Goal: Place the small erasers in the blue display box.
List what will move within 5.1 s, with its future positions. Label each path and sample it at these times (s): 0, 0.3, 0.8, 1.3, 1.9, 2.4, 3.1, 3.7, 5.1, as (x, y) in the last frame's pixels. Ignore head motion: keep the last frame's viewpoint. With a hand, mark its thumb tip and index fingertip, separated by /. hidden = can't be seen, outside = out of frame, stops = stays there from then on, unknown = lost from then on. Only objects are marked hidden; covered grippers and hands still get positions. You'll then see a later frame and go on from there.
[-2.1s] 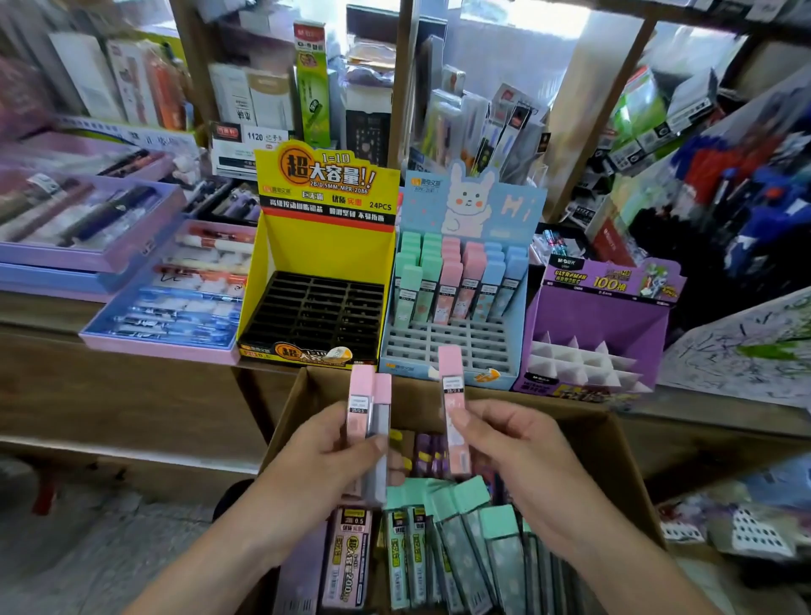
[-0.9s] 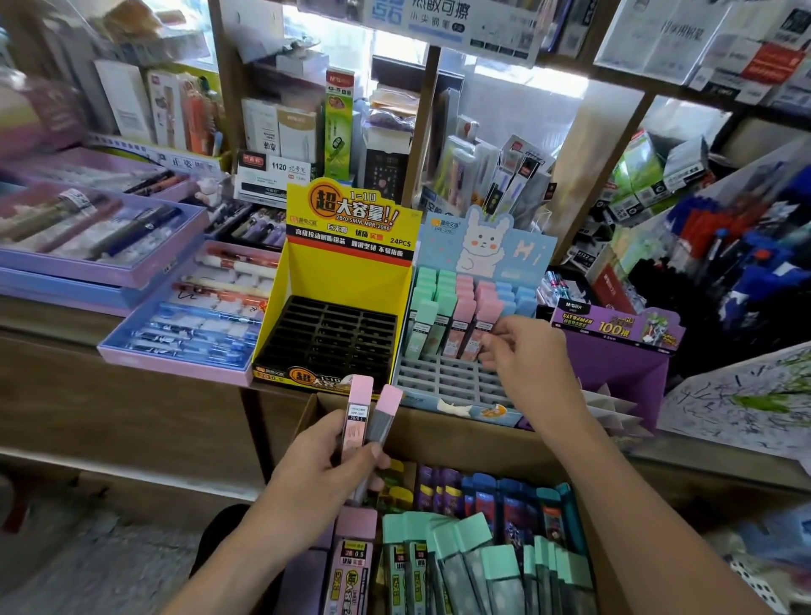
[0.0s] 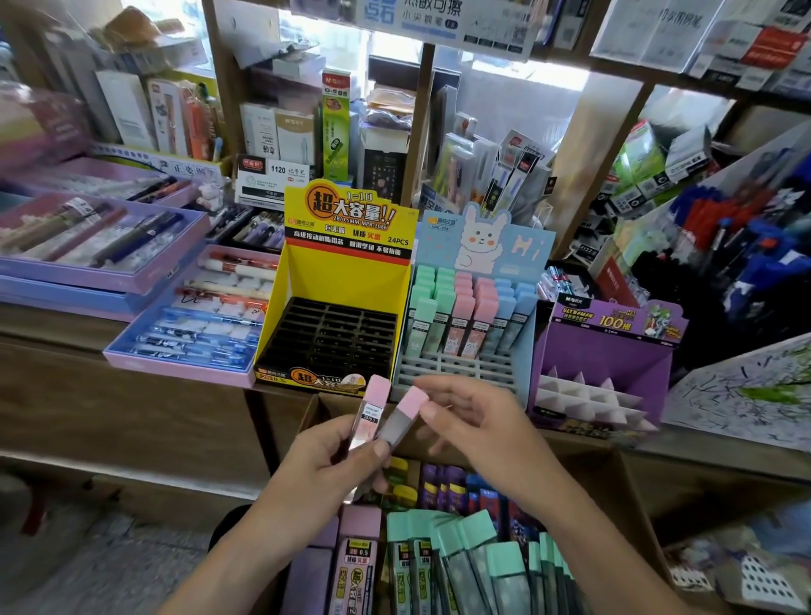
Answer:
pink eraser case: (392, 432) (404, 435) (405, 434) (456, 368) (487, 336) stops
pink eraser case: (366, 431) (376, 437) (369, 432) (360, 416) (350, 426) (359, 424) (403, 382) (454, 334) (458, 333)
left hand: (384, 440)/(395, 449) (385, 444)/(403, 446) (381, 435)/(404, 432) (364, 420)/(388, 426) (350, 413)/(380, 412) (363, 417)/(377, 419) (403, 383)/(405, 383) (451, 334)/(455, 328) (440, 360)/(441, 346)
right hand: (427, 407)/(414, 383) (430, 419)/(424, 396) (430, 401)/(434, 398) (468, 362)/(463, 356) (498, 333)/(491, 324) (488, 333)/(484, 346) (523, 451)/(516, 448) (513, 500)/(517, 495) (511, 487)/(504, 475)

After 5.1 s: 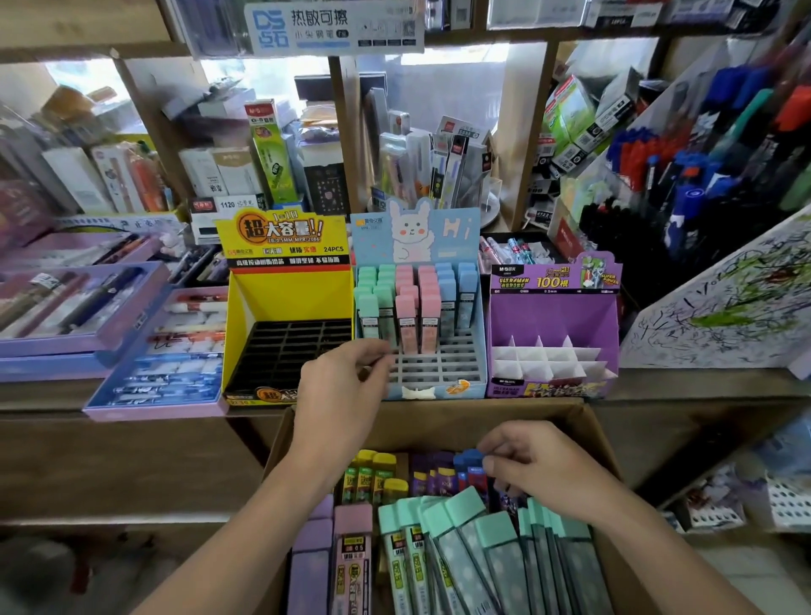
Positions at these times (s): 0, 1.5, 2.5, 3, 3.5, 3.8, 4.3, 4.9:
blue eraser case: hidden outside outside outside outside (360, 585) (376, 522) (355, 477)
pink eraser case: hidden outside outside outside (466, 598) (439, 564) (413, 529) (390, 496)
pink eraser case: hidden outside outside outside outside (458, 581) hidden hidden
left hand: (387, 354)/(388, 340) outside outside outside outside/(389, 609) (371, 607)/(377, 546) (388, 520)/(383, 506) (397, 495)/(403, 453)
right hand: (485, 460)/(477, 450) outside outside outside (444, 591)/(424, 554) (430, 548)/(409, 522) (399, 509)/(382, 492) (387, 476)/(372, 461)

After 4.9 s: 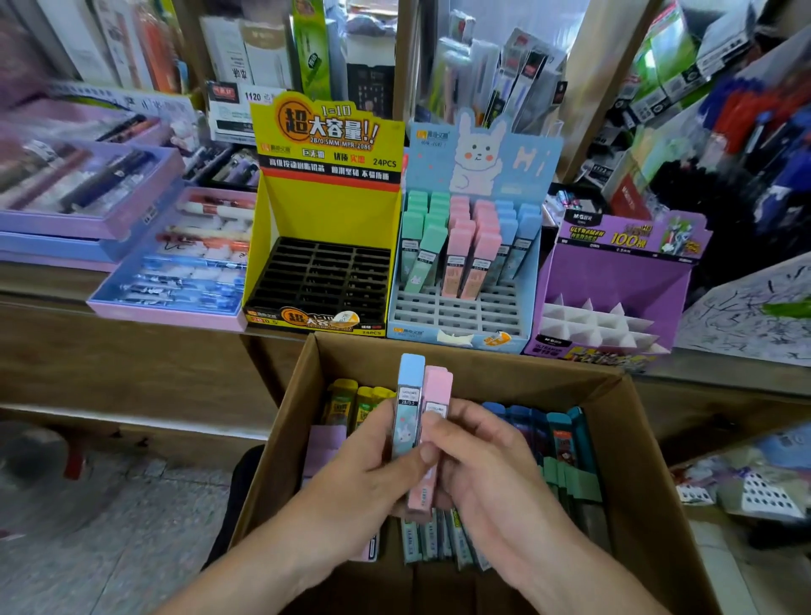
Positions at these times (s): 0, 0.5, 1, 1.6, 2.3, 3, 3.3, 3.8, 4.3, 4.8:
blue eraser case: (405, 416) (419, 432) (494, 315) (532, 255) (522, 255) stops
pink eraser case: (428, 439) (434, 463) (392, 418) (364, 377) (366, 378) (373, 373) (378, 372) (422, 324) (491, 269) (486, 274)
pink eraser case: hidden hidden (380, 397) (350, 358) (351, 356) (352, 358) (353, 358) (349, 368) stops
left hand: (434, 439)/(443, 398) (437, 455)/(452, 441) (391, 415)/(394, 410) (366, 374)/(379, 360) (369, 376)/(381, 361) (373, 374)/(385, 357) (376, 375)/(385, 362) (359, 360)/(381, 369) stops
right hand: (425, 418)/(410, 400) (442, 384)/(431, 383) (548, 280)/(541, 275) (558, 231)/(556, 212) (545, 228)/(541, 224) (511, 260)/(502, 252) (431, 324)/(424, 310) (451, 290)/(453, 282) (510, 247)/(515, 242) (506, 254)/(500, 239)

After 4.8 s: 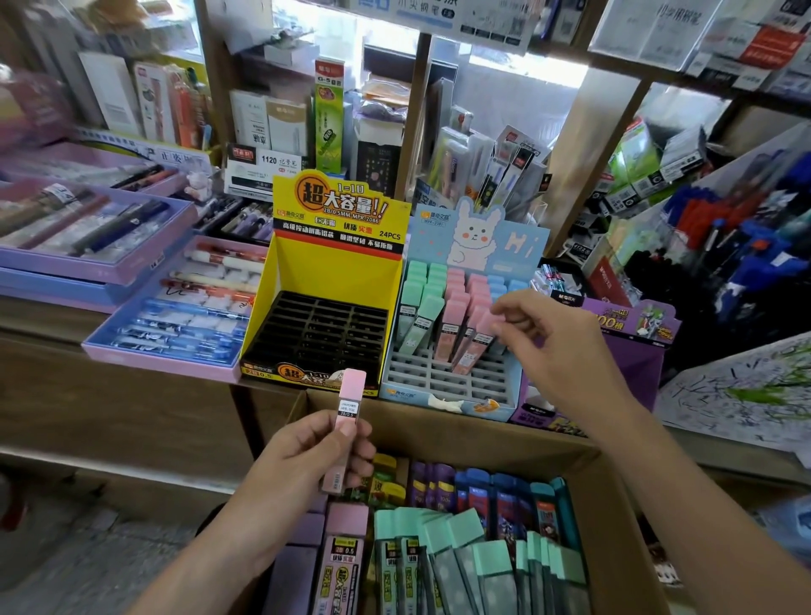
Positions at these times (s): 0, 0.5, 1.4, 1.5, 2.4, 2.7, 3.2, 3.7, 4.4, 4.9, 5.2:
pink eraser case: (343, 430) (347, 430) (446, 345) (447, 341) stops
left hand: (349, 424)/(373, 433) (351, 418)/(375, 422) (445, 349)/(445, 355) (445, 343)/(445, 339) (449, 345)/(438, 332) (441, 348)/(436, 338) (403, 478)/(412, 460) outside outside outside outside/(393, 594)
right hand: (497, 327)/(493, 314) (505, 336)/(495, 307) (499, 508)/(505, 501) (498, 509)/(505, 502) (500, 508)/(503, 498) (501, 510)/(504, 500) (488, 523)/(478, 509) outside outside outside outside

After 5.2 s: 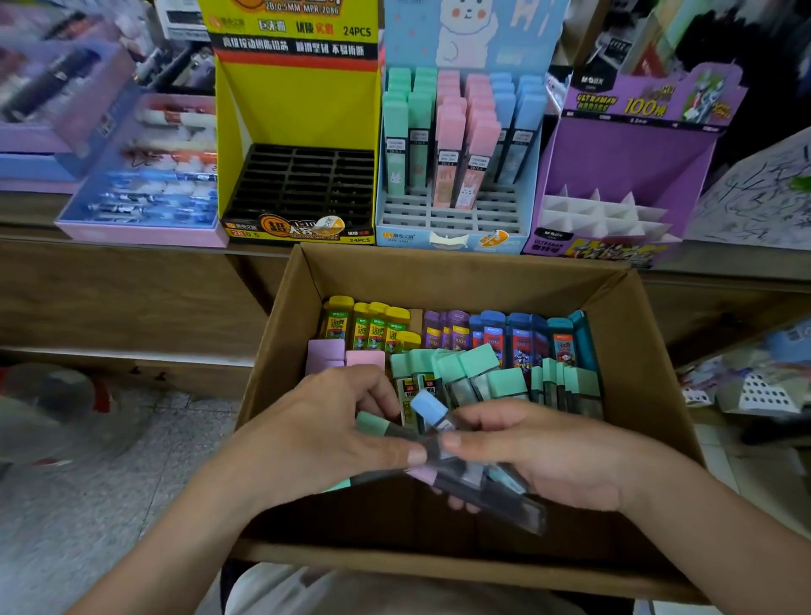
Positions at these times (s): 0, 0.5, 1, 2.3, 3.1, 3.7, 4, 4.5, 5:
blue eraser case: (466, 441) (478, 368) (459, 367) (462, 331) (541, 126) (516, 113) (515, 118) (513, 118) (492, 58)
green eraser case: (374, 476) (433, 335) (435, 331) (391, 323) (370, 281) (363, 280) (365, 280) (364, 277) (365, 267)
green eraser case: (418, 444) (419, 343) (419, 334) (357, 311) (339, 261) (333, 257) (335, 257) (332, 256) (333, 243)
pink eraser case: (475, 493) (453, 411) (414, 388) (376, 387) (342, 339) (340, 335) (341, 335) (340, 335) (340, 324)
left hand: (428, 456)/(404, 409) (407, 333)/(398, 321) (422, 346)/(445, 326) (389, 325)/(398, 314) (372, 279)/(385, 271) (366, 278)/(380, 269) (366, 279)/(380, 270) (366, 276)/(379, 270) (364, 265)/(380, 251)
right hand: (441, 444)/(426, 453) (447, 362)/(424, 356) (433, 369)/(407, 345) (461, 308)/(434, 329) (580, 113)/(569, 107) (551, 105)/(542, 86) (543, 110)/(532, 87) (544, 107)/(534, 102) (455, 209)/(446, 194)

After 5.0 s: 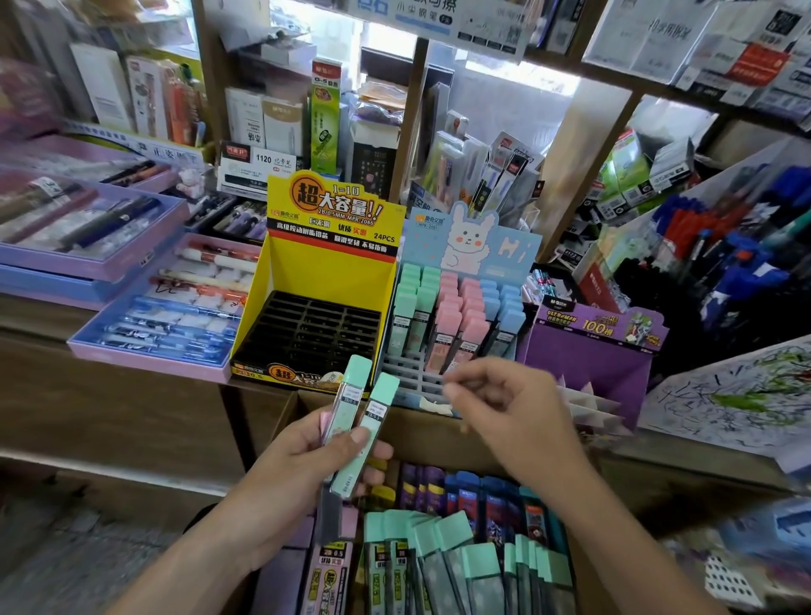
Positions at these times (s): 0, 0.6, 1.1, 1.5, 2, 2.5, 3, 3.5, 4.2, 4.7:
green eraser case: (365, 435) (395, 414) (432, 321) (423, 324) (420, 326) (418, 331) (418, 324) (418, 324) hidden hidden
green eraser case: (342, 413) (336, 412) (334, 415) (332, 415) (332, 416) (339, 414) (360, 420) (390, 385) (416, 337) (399, 337)
pink eraser case: (329, 488) (326, 485) (310, 489) (310, 496) (308, 495) (312, 483) (318, 485) (318, 483) (319, 473) (318, 475)
left hand: (364, 430)/(377, 415) (355, 431)/(366, 431) (342, 408)/(358, 433) (336, 412)/(360, 428) (338, 413)/(361, 430) (338, 408)/(365, 420) (355, 413)/(377, 431) (337, 404)/(369, 419) (331, 413)/(358, 424) (329, 424)/(363, 423)
right hand: (450, 392)/(444, 379) (416, 379)/(418, 370) (456, 304)/(455, 288) (441, 302)/(437, 286) (437, 305)/(430, 294) (433, 299)/(425, 297) (406, 375)/(402, 355) (418, 354)/(424, 346) (435, 316)/(426, 302) (418, 309)/(409, 309)

